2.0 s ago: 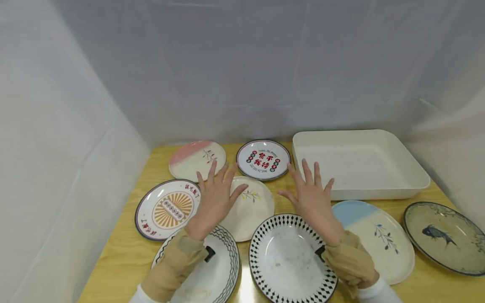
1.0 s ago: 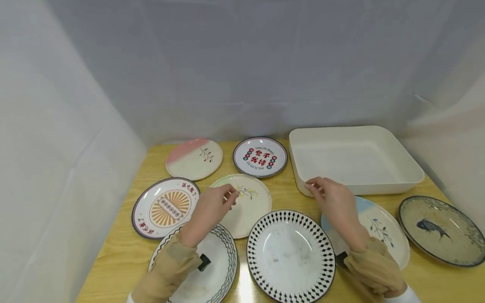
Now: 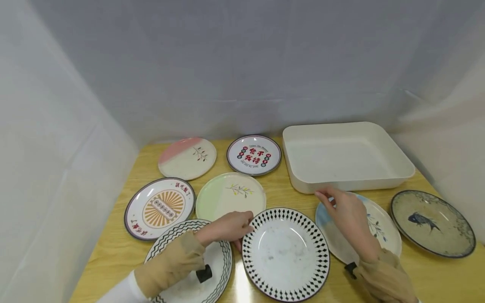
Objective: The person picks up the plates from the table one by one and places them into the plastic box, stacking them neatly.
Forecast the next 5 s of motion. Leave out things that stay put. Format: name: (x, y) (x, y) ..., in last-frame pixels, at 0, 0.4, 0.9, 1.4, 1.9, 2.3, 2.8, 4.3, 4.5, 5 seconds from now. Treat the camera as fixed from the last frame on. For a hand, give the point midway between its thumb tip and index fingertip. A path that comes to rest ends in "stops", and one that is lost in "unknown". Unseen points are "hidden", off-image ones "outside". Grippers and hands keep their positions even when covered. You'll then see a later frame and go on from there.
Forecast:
white deep plate with black diamond rim: (286, 254) (285, 254) (279, 232) (273, 210) (276, 205) (281, 202) (287, 198) (331, 147) (330, 146) (327, 151)
left hand: (246, 227) (246, 225) (237, 211) (229, 197) (232, 193) (237, 191) (242, 187) (241, 185) (239, 191) (229, 198)
right hand: (308, 192) (312, 194) (319, 191) (311, 189) (304, 194) (307, 190) (312, 188) (352, 150) (351, 149) (347, 152)

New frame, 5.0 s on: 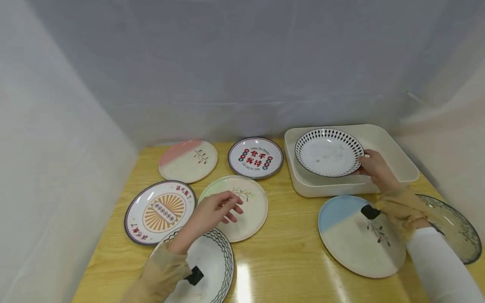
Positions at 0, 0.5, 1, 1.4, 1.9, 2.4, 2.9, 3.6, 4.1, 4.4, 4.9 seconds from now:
white deep plate with black diamond rim: (330, 153) (325, 157) (326, 159) (326, 159) (326, 162) (330, 164) stops
left hand: (233, 201) (226, 202) (229, 202) (228, 202) (204, 200) (172, 208) (136, 243) (150, 260) (152, 263) (151, 263) (150, 248)
right hand: (349, 154) (343, 160) (341, 168) (341, 167) (344, 162) (334, 154) (312, 167) (294, 186) (291, 190) stops

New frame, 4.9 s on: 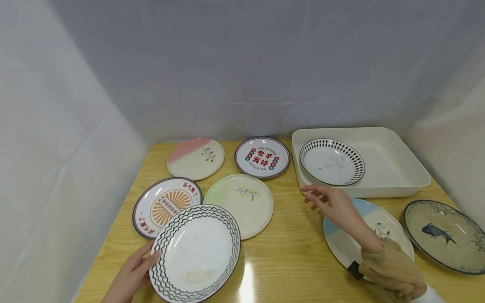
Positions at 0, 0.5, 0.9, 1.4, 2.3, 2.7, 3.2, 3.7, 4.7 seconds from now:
white deep plate with black wavy rim: (195, 253) (215, 224) (240, 207) (255, 202) (270, 204) (282, 195) (306, 171) (329, 155) (336, 158)
left hand: (156, 242) (175, 214) (198, 197) (214, 192) (227, 194) (231, 196) (223, 205) (211, 215) (202, 222)
right hand: (296, 192) (290, 191) (280, 186) (284, 186) (294, 187) (305, 181) (330, 167) (350, 157) (357, 161)

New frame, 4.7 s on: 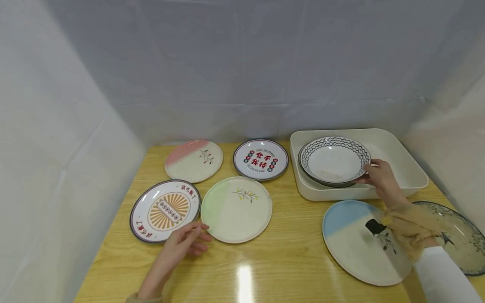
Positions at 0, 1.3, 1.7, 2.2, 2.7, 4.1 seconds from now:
right hand: (355, 162) (354, 165) (355, 155) (338, 165) (316, 178) (294, 197)

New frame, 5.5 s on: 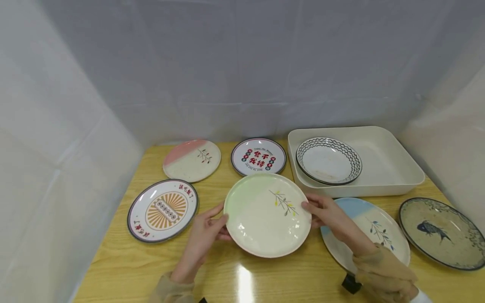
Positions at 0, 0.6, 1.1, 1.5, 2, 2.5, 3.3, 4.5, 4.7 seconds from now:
green and cream plate with yellow flowers: (268, 215) (273, 215) (286, 199) (307, 171) (327, 152) (334, 155) (335, 159) (330, 158) (330, 158)
left hand: (222, 207) (228, 206) (227, 200) (228, 206) (225, 209) (219, 210) (221, 210) (211, 210) (211, 210)
right hand: (291, 197) (296, 196) (311, 183) (335, 165) (352, 153) (356, 156) (351, 162) stops

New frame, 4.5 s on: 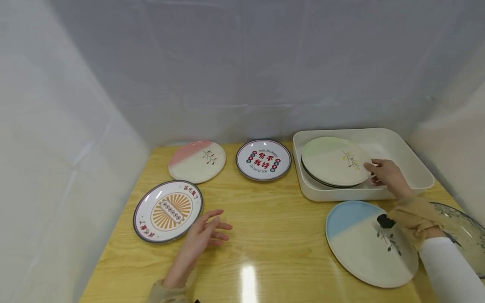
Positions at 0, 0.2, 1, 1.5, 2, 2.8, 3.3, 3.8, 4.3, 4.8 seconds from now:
white plate with orange sunburst design: (169, 211) (169, 211) (169, 211) (169, 211) (169, 211) (165, 210) (181, 198) (222, 194) (252, 202) (265, 209)
left hand: (216, 211) (215, 211) (183, 203) (130, 206) (135, 217) (131, 220) (148, 207) (185, 195) (212, 197) (227, 201)
right hand: (358, 161) (358, 161) (357, 153) (327, 175) (308, 193) (298, 201) (295, 198) (291, 190) (285, 187) (291, 194)

